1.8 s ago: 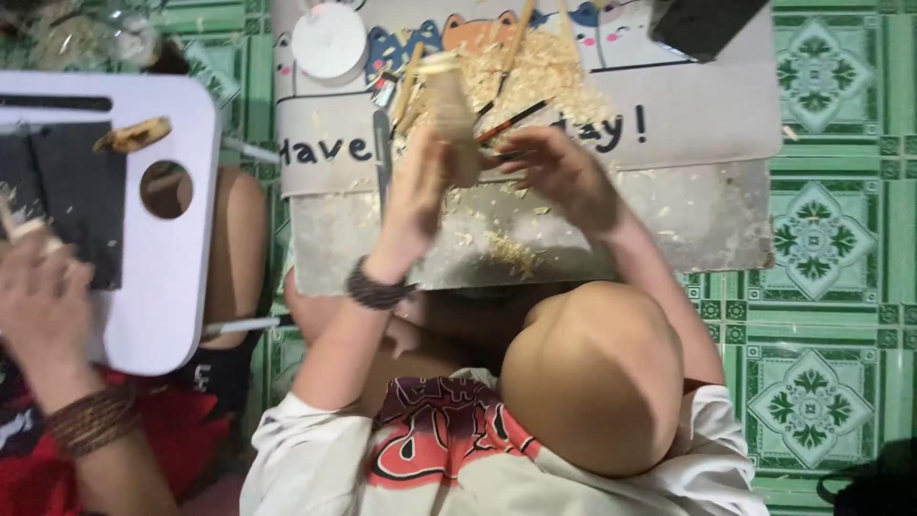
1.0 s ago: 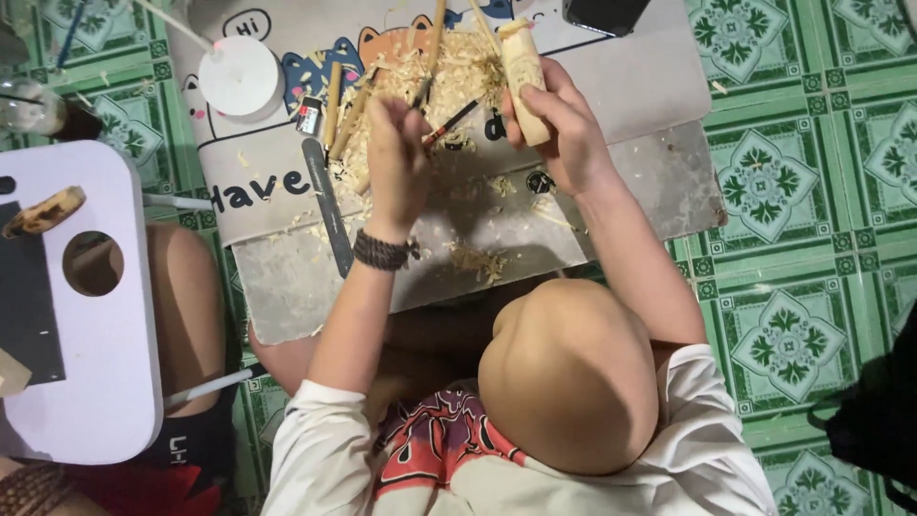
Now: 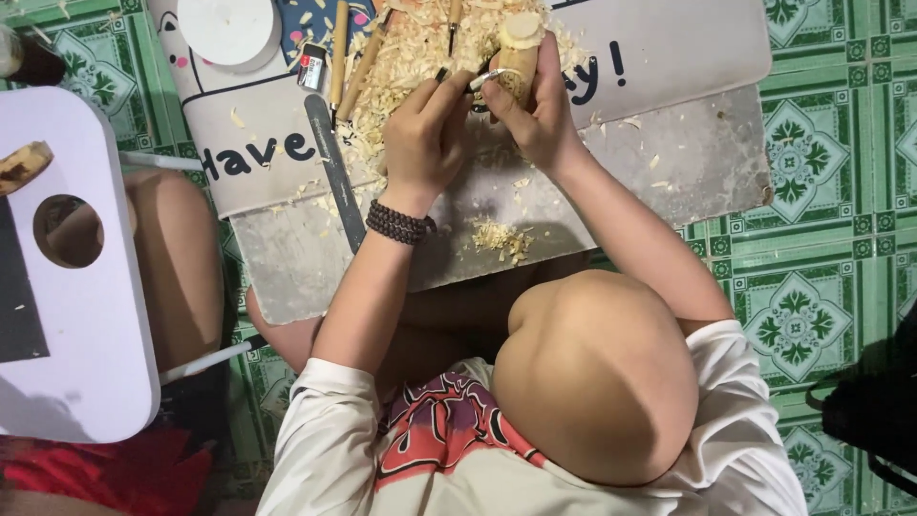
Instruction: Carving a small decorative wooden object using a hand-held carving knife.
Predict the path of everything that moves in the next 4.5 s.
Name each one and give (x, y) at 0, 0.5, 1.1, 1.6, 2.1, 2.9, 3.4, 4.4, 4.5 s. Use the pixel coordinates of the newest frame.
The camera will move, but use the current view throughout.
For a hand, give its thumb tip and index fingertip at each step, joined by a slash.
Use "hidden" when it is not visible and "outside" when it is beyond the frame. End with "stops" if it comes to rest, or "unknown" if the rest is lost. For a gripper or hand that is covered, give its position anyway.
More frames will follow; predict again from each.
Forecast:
left hand: (465, 93)/(470, 75) (462, 88)/(463, 69) (471, 120)/(476, 81) (453, 99)/(459, 70) (458, 100)/(466, 80) (465, 96)/(469, 80) (459, 99)/(457, 97) (474, 118)/(473, 101) (481, 120)/(473, 100)
right hand: (483, 85)/(505, 61) (477, 79)/(496, 67) (490, 82)/(503, 46) (475, 84)/(509, 76) (478, 92)/(503, 79) (482, 90)/(497, 73) (486, 84)/(495, 65) (482, 96)/(508, 79) (481, 97)/(515, 84)

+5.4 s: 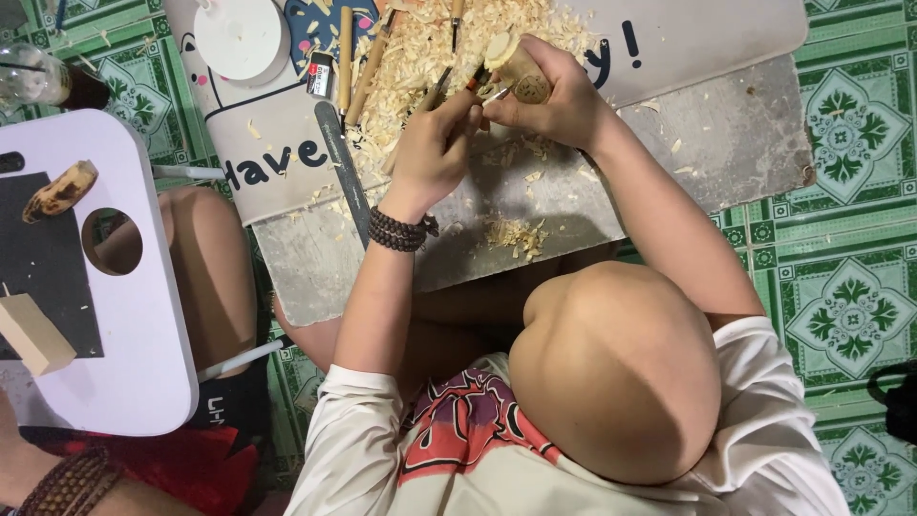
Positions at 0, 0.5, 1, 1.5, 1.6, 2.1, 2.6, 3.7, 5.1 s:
left hand: (469, 112)/(473, 133) (484, 109)/(482, 135) (464, 111)/(468, 124) (468, 104)/(471, 121) (469, 103)/(469, 120) (463, 112)/(462, 128) (466, 117)/(463, 134) (484, 111)/(498, 141) (470, 109)/(476, 119)
right hand: (486, 110)/(500, 80) (496, 110)/(506, 74) (489, 111)/(515, 73) (489, 110)/(501, 69) (489, 110)/(501, 69) (485, 109)/(492, 59) (478, 100)/(489, 76) (500, 112)/(486, 64) (476, 86)/(492, 71)

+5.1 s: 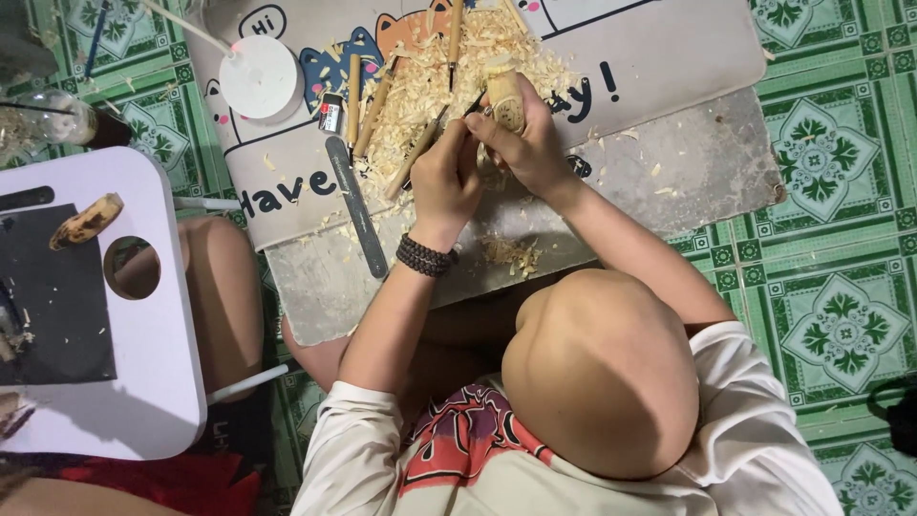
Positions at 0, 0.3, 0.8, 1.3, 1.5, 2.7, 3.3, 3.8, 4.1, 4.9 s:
small carved wooden figurine: (503, 99) (505, 97) (504, 99) (493, 111) (486, 115) (510, 93) (512, 88) (504, 102) stops
slim black-handled carving knife: (468, 126) (476, 120) (474, 120) (446, 121) (436, 132) (483, 140) (416, 141) (436, 146) stops
left hand: (466, 140)/(472, 149) (462, 136)/(471, 124) (474, 140)/(476, 132) (468, 125)/(472, 123) (467, 128)/(469, 119) (487, 135)/(501, 148) (466, 124)/(469, 112) (454, 127)/(477, 110) (450, 132)/(477, 111) (453, 138)/(477, 114)
right hand: (471, 120)/(485, 107) (474, 129)/(487, 95) (478, 130)/(483, 85) (473, 160)/(475, 106) (468, 155)/(477, 98) (524, 84)/(486, 73) (505, 125)/(488, 80) (494, 134)/(486, 72) (495, 133)/(487, 78) (494, 133)/(491, 84)

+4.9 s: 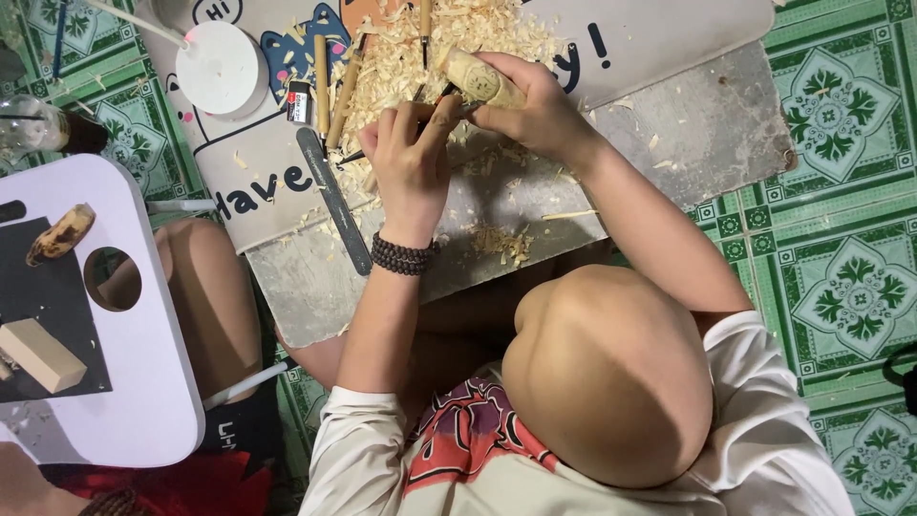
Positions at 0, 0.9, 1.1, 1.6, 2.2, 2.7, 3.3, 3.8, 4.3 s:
slim black-handled carving knife: (408, 132) (406, 135) (407, 138) (407, 137) (414, 131) (440, 140) (447, 131) stops
left hand: (431, 120)/(454, 93) (438, 116)/(454, 97) (417, 133)/(453, 94) (429, 107)/(453, 89) (443, 110)/(448, 97) (459, 119)/(446, 88) (452, 122)/(463, 134) (450, 121)/(462, 140) (455, 135)/(467, 116)
right hand: (474, 112)/(468, 57) (473, 111)/(459, 65) (472, 113)/(458, 71) (474, 107)/(463, 65) (472, 109)/(472, 84) (471, 117)/(467, 69) (464, 107)/(463, 54) (460, 110)/(460, 60) (455, 119)/(459, 72)

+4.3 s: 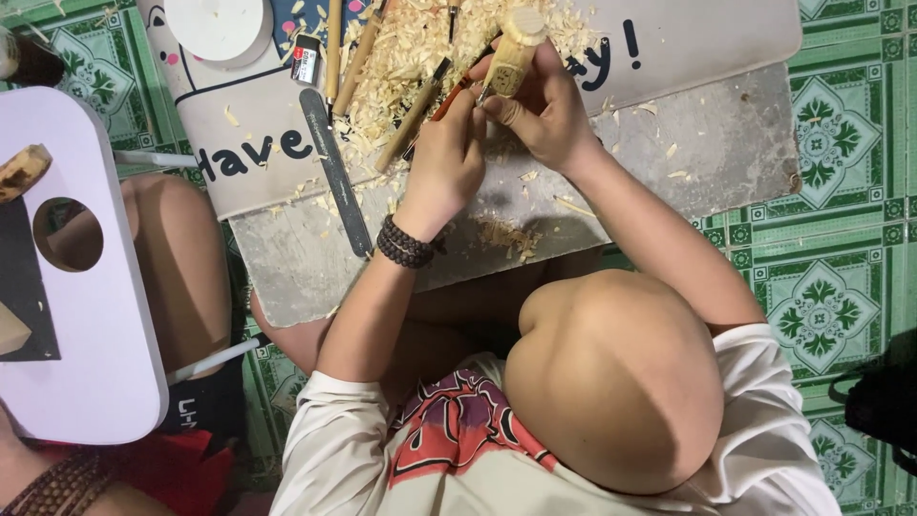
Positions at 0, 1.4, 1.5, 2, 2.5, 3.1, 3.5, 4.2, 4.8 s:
small carved wooden figurine: (513, 54) (504, 49) (505, 50) (501, 53) (530, 45) (506, 58) stops
slim black-handled carving knife: (473, 112) (477, 101) (478, 101) (470, 95) (473, 94) (479, 94) stops
left hand: (478, 119)/(491, 100) (480, 99)/(491, 130) (484, 98)/(492, 129) (474, 98)/(476, 112) (476, 94)/(495, 79) (481, 98)/(497, 117) (480, 98)/(486, 126) (481, 97)/(494, 115) (483, 97)/(504, 94)
right hand: (486, 102)/(494, 52) (495, 83)/(493, 42) (496, 83)/(490, 46) (483, 89)/(513, 30) (534, 51)/(519, 17) (501, 82)/(503, 29) (504, 78)/(493, 33) (508, 76)/(491, 37) (511, 74)/(498, 24)

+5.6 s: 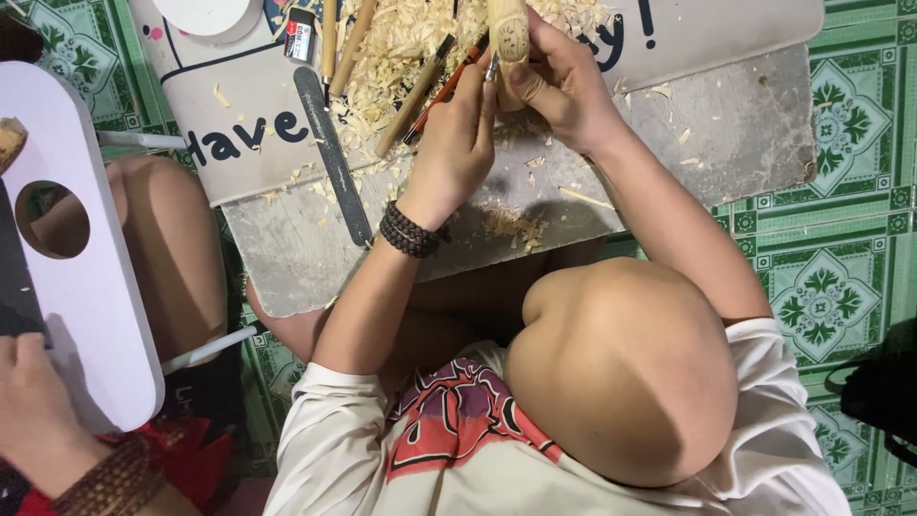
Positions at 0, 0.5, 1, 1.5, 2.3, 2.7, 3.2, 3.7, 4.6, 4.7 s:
small carved wooden figurine: (509, 43) (497, 49) (503, 53) (508, 53) (513, 37) (513, 53) (532, 17) (514, 18) (508, 27) (506, 28)
slim black-handled carving knife: (487, 80) (481, 85) (487, 82) (493, 85) (489, 92) (489, 101) (464, 78) (488, 72) stops
left hand: (496, 88)/(500, 51) (486, 101)/(480, 112) (496, 98)/(494, 107) (497, 92)/(525, 74) (505, 88)/(511, 93) (509, 92)/(512, 107) (476, 74)/(476, 51) (491, 74)/(497, 48) (480, 77)/(489, 48) (478, 77)/(487, 48)
right hand: (505, 73)/(488, 37) (496, 81)/(484, 12) (512, 79)/(486, 49) (531, 80)/(489, 49) (530, 63)/outside (536, 58)/(499, 17) (554, 20)/outside (519, 59)/outside (504, 65)/outside (502, 66)/outside

